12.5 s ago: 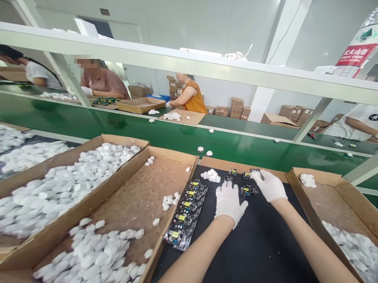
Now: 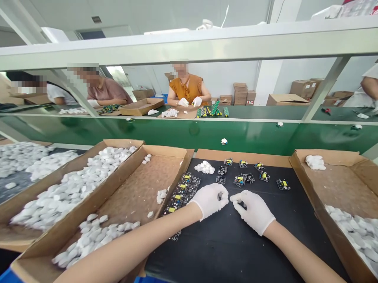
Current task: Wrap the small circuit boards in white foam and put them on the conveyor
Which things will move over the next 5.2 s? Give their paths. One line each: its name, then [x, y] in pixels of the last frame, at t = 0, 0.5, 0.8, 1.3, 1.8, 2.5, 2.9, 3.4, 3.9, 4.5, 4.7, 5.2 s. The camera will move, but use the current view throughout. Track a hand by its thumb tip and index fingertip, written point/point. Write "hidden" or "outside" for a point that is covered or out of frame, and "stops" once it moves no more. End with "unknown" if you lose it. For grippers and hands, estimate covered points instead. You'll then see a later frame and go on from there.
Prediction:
small black circuit board with yellow block: [220, 180] [220, 180] [220, 180] [220, 180] [223, 182] [229, 189] [231, 193] [235, 198] [235, 202] [234, 205] [233, 207] [235, 208]
white foam piece: [234, 201] [238, 201] [237, 199] [235, 202] [235, 205] [239, 199] [241, 196] [239, 200] [240, 205] [238, 209] [238, 210] [239, 212]
white foam piece: [222, 197] [230, 195] [230, 195] hidden hidden hidden hidden hidden hidden hidden hidden hidden
left hand: [224, 198]/[225, 198] [233, 190]/[235, 188] [236, 192]/[235, 188] [236, 195]/[237, 186] [217, 193]/[224, 178] [229, 186]/[226, 188] [231, 188]/[227, 192] [235, 194]/[234, 197] [236, 214]/[238, 197] [239, 213]/[236, 201] [240, 216]/[237, 201] [240, 219]/[238, 205]
right hand: [236, 203]/[231, 203] [241, 196]/[237, 196] [239, 198]/[236, 195] [233, 207]/[229, 201] [237, 203]/[235, 205] [237, 198]/[237, 186] [240, 197]/[240, 193] [237, 199]/[233, 186] [235, 205]/[231, 197] [236, 207]/[234, 210] [238, 204]/[234, 208] [235, 211]/[232, 208]

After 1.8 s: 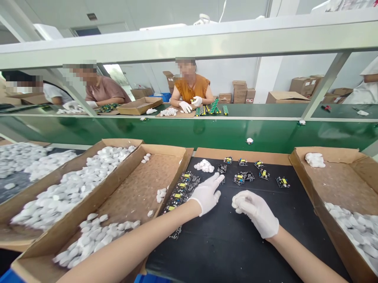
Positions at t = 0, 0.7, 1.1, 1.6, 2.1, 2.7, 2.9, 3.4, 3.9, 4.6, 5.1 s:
small black circuit board with yellow block: [223, 181] [229, 188] [231, 192] [235, 196] [235, 200] [234, 203] [233, 205] [235, 207] [234, 207] [234, 208] [234, 210]
white foam piece: [235, 204] [239, 197] [241, 194] [239, 198] [240, 203] [238, 208] [238, 209] [239, 210] [238, 211] [238, 209] [238, 214]
left hand: [217, 191]/[224, 176] [229, 184]/[226, 187] [231, 186]/[227, 191] [234, 192]/[234, 195] [236, 212]/[238, 195] [239, 212]/[236, 199] [240, 215]/[237, 200] [240, 218]/[238, 203] [241, 216]/[239, 202] [240, 219]/[238, 203] [239, 222]/[241, 204]
right hand: [237, 201]/[235, 203] [237, 197]/[236, 184] [240, 196]/[240, 192] [237, 198]/[233, 185] [235, 204]/[231, 195] [236, 205]/[234, 208] [237, 203]/[234, 207] [235, 209]/[232, 207] [237, 206]/[231, 203] [231, 210]/[231, 208] [233, 212]/[232, 210]

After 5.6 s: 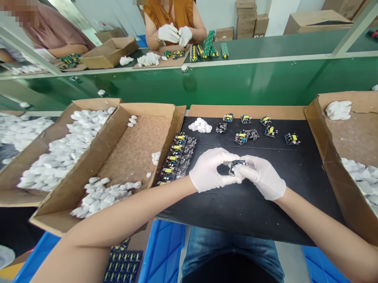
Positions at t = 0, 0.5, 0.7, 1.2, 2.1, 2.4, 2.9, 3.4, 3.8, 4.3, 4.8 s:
left hand: [243, 180]/[240, 162] [240, 180]/[239, 165] [242, 180]/[239, 165] [244, 181]/[241, 161] [243, 176]/[242, 164] [242, 181]/[245, 169] [243, 186]/[247, 164] [244, 187]/[246, 162] [251, 184]/[247, 165] [247, 193]/[248, 168] [243, 175]/[241, 163]
right hand: [234, 170]/[236, 169] [234, 172]/[232, 172] [235, 174]/[234, 173] [237, 168]/[238, 172] [233, 171]/[232, 173] [230, 170]/[236, 174] [229, 174]/[232, 173] [241, 171]/[227, 174] [236, 170]/[225, 175] [232, 178]/[227, 179] [231, 171]/[232, 176]

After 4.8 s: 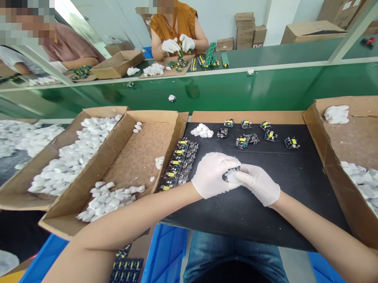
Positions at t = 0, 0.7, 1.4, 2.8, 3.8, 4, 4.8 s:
left hand: [243, 179]/[241, 167] [241, 180]/[243, 169] [247, 193]/[245, 169] [243, 177]/[241, 159] [241, 178]/[245, 164] [245, 183]/[245, 163] [244, 181]/[246, 167]
right hand: [231, 174]/[233, 179] [229, 181]/[233, 183] [235, 174]/[231, 184] [239, 170]/[232, 175] [230, 177]/[233, 181] [232, 176]/[236, 179] [236, 171]/[241, 181]

